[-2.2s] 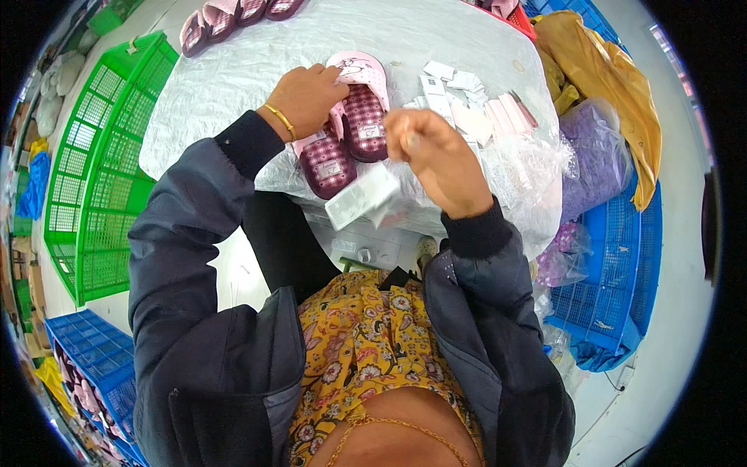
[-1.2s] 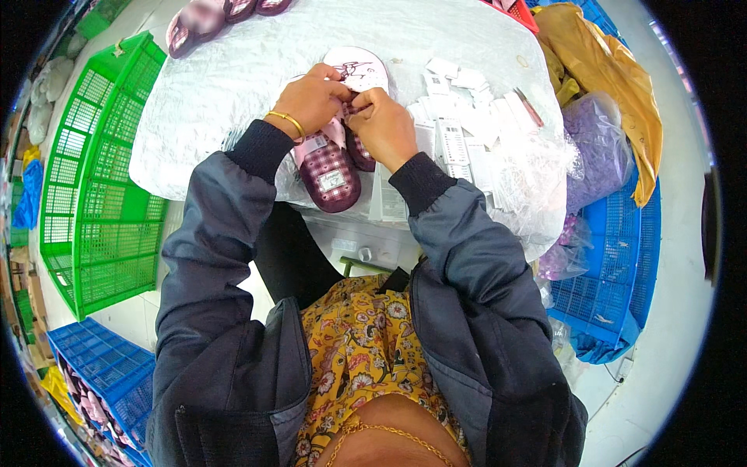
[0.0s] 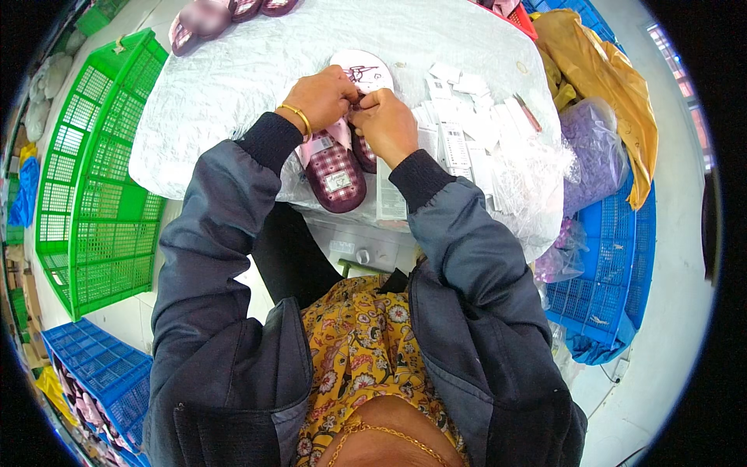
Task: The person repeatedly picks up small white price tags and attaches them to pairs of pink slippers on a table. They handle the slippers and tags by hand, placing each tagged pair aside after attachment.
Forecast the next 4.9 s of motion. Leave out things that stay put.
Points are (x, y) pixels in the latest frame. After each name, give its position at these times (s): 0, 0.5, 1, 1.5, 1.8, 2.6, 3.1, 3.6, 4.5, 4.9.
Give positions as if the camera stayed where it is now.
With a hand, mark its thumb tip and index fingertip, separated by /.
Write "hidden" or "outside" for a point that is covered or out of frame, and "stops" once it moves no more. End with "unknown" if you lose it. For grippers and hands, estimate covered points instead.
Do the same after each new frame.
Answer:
pink rabbit-print slipper: (329, 158) (330, 159) (329, 160) (329, 161) (330, 159) (325, 155) (325, 147) (330, 142) (326, 144) (324, 143)
threaded bunch of price tags: (392, 190) (394, 191) (395, 194) (393, 195) (390, 191) (382, 166) (390, 146) (376, 117) (376, 109) (376, 109)
left hand: (345, 101)/(352, 98) (345, 99)/(353, 98) (344, 101)/(351, 97) (342, 102)/(352, 98) (344, 102)/(351, 98) (343, 80)/(348, 69) (318, 131)/(328, 122) (331, 131)/(351, 116) (331, 133)/(351, 118) (336, 132)/(343, 121)
right hand: (353, 115)/(365, 109) (356, 115)/(366, 108) (355, 119)/(365, 112) (356, 117)/(366, 110) (353, 114)/(367, 109) (358, 105)/(364, 90) (375, 104)/(367, 97) (359, 145)/(361, 141) (364, 138)/(359, 123) (356, 136)/(356, 119)

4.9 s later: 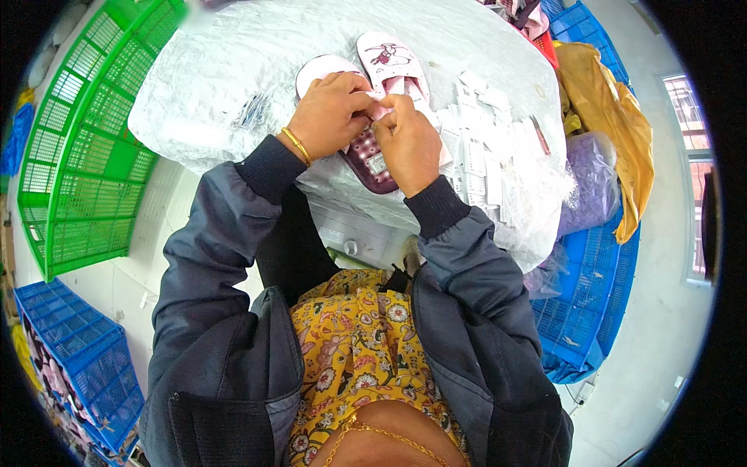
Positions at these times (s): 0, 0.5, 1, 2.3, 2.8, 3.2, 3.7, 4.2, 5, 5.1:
pink rabbit-print slipper: (353, 126) (353, 127) (365, 105) stops
threaded bunch of price tags: (418, 107) (418, 107) (425, 111) (416, 132) (411, 148) (412, 145) (410, 144) (409, 145) (405, 151) (405, 151)
left hand: (362, 117)/(371, 108) (349, 110)/(363, 98) (363, 111)/(367, 104) (361, 101)/(362, 101) (364, 111)/(365, 110) (367, 117)/(367, 112) unknown
right hand: (381, 125)/(385, 109) (392, 121)/(400, 108) (426, 131)/(446, 101) (392, 173)/(397, 149) (409, 152)/(417, 134) (405, 165)/(415, 131) (424, 136)/(419, 119) (405, 133)/(407, 116) (397, 128)/(399, 122) (396, 128)/(399, 122)

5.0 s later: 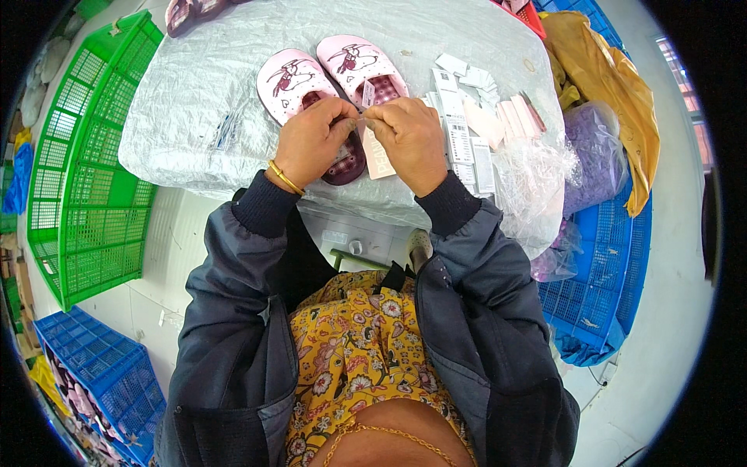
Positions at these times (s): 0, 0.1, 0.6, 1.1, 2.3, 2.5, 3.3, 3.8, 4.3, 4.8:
pink rabbit-print slipper: (308, 110) (308, 110) (308, 110) (308, 110) (317, 57) outside hidden hidden hidden hidden
pink rabbit-print slipper: (369, 85) (369, 85) (369, 85) (369, 85) (356, 39) outside hidden hidden hidden hidden
pair of pink crossover slippers: outside outside outside outside outside outside outside (302, 61) (328, 103) (342, 108)
left hand: (349, 123)/(350, 114) (349, 123)/(350, 114) (348, 124)/(345, 119) (343, 119)/(338, 118) (271, 109)/(267, 104) (283, 104)/(276, 98) outside (283, 53)/(272, 51) (301, 113)/(287, 84) (316, 150)/(305, 122)
right hand: (371, 126)/(371, 119) (370, 126)/(371, 120) (366, 128)/(366, 123) (356, 125)/(364, 122) (359, 21)/(365, 17) outside (469, 152)/(468, 144) (493, 208)/(483, 175) (534, 154)/(535, 158) (457, 118)/(464, 103)

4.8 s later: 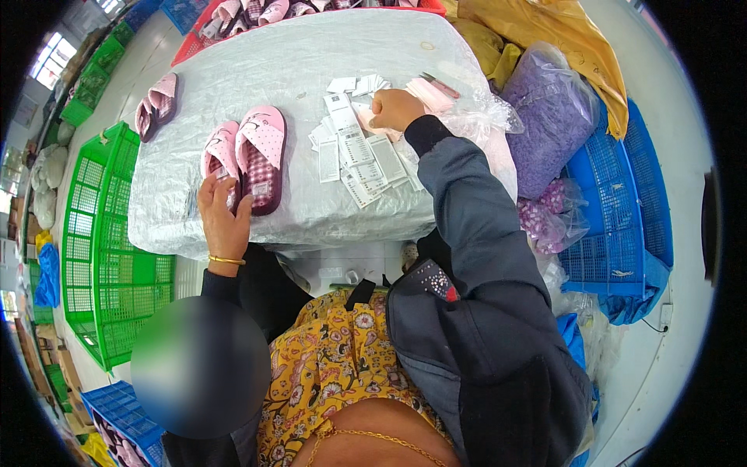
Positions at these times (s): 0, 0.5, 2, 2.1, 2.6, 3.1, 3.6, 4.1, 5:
pale pink paper tag: hidden hidden (436, 151) (436, 151) (436, 155) (434, 153) (435, 160) (438, 159) (433, 178)
needle with white thread: hidden hidden hidden hidden hidden hidden (465, 196) (433, 169) (440, 171)
left hand: (247, 197)/(232, 179) (261, 211)/(247, 192) (419, 132)/(422, 135) (418, 132)/(422, 135) (422, 133)/(424, 134) (421, 130)/(422, 131) (425, 140)/(425, 140) (421, 163)/(424, 158) (428, 169)/(433, 169)
right hand: (373, 127)/(376, 111) (369, 117)/(376, 104) (423, 196)/(418, 187) (423, 195)/(419, 187) (400, 240)/(403, 233) (381, 259)/(381, 249) (462, 205)/(462, 196) (437, 172)/(448, 152) (442, 174)/(445, 167)

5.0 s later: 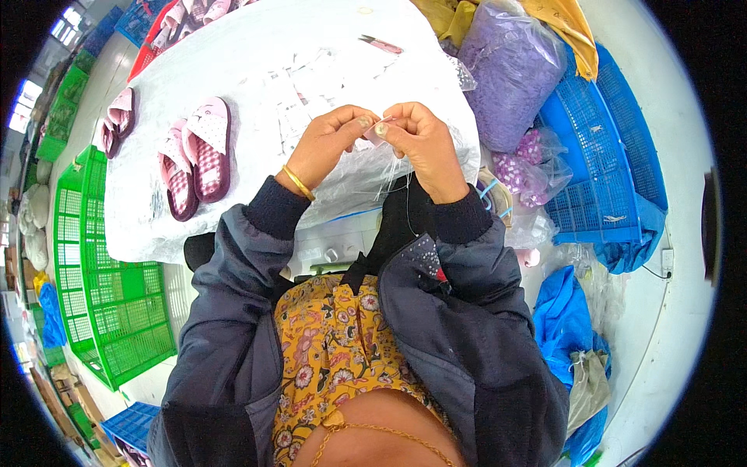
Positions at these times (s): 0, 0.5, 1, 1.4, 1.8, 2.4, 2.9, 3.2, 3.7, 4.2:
pale pink paper tag: (375, 133) (377, 170) (384, 160) (385, 160) (385, 163) (349, 238) hidden hidden hidden hidden
long white barcode tag: hidden hidden (280, 106) (285, 100) (282, 107) (298, 178) (284, 200) (286, 218) (288, 233) (292, 242)
needle with white thread: (381, 124) (349, 138) (336, 183) (337, 187) (334, 191) (315, 169) (301, 199) (306, 199) (312, 199) (305, 204)
left hand: (367, 124)/(375, 124) (339, 131)/(345, 140) (330, 185)/(328, 182) (297, 131)/(293, 116) (283, 149)/(286, 142) (289, 226)/(275, 192) (294, 210)/(296, 204) (300, 219)/(297, 211) (289, 199)/(302, 200) (298, 204)/(301, 205)
right hand: (381, 126)/(386, 119) (378, 166)/(383, 151) (340, 195)/(339, 186) (342, 195)/(338, 191) (339, 197)/(336, 193) (315, 173)/(317, 170) (310, 197)/(308, 189) (309, 211)/(305, 202) (317, 202)/(316, 194) (314, 208)/(313, 200)

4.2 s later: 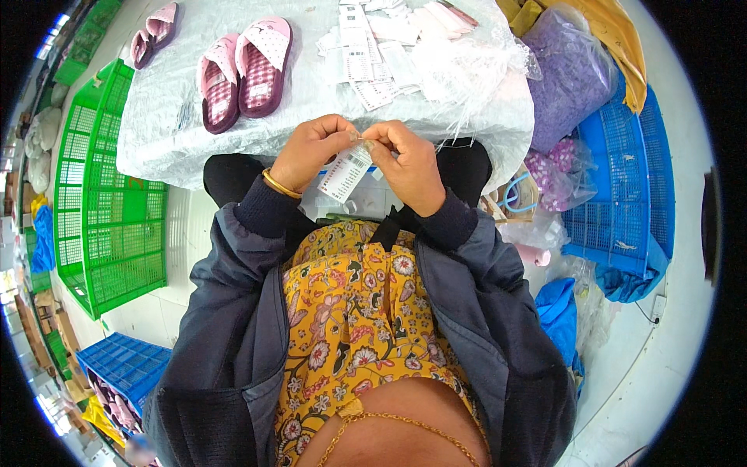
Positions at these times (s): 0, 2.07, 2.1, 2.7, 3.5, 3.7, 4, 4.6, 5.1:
long white barcode tag: (347, 172) (393, 174) (391, 173) (390, 161) (386, 165) (377, 157) (345, 159) (358, 164) (344, 157)
small grey-white printed tag: hidden hidden hidden (334, 69) (329, 62) (336, 81) (346, 102) (353, 112) (348, 113)
needle with white thread: (363, 139) (383, 145) (384, 145) (385, 146) (380, 136) (361, 117) (343, 106) (347, 107) (348, 115)
left hand: (353, 137)/(356, 139) (374, 60)/(392, 41) (373, 61)/(394, 43) (364, 47)/(373, 28) (314, 40)/(308, 39) (316, 56)/(320, 52) (330, 80)/(339, 72) (336, 89)/(348, 82) (339, 109)/(353, 104)
right hand: (371, 145)/(371, 136) (387, 154)/(391, 151) (388, 154)/(392, 151) (388, 157)/(391, 155) (382, 146)/(383, 143) (367, 124)/(368, 108) (346, 111)/(356, 85) (348, 115)/(359, 90) (349, 121)/(357, 108)

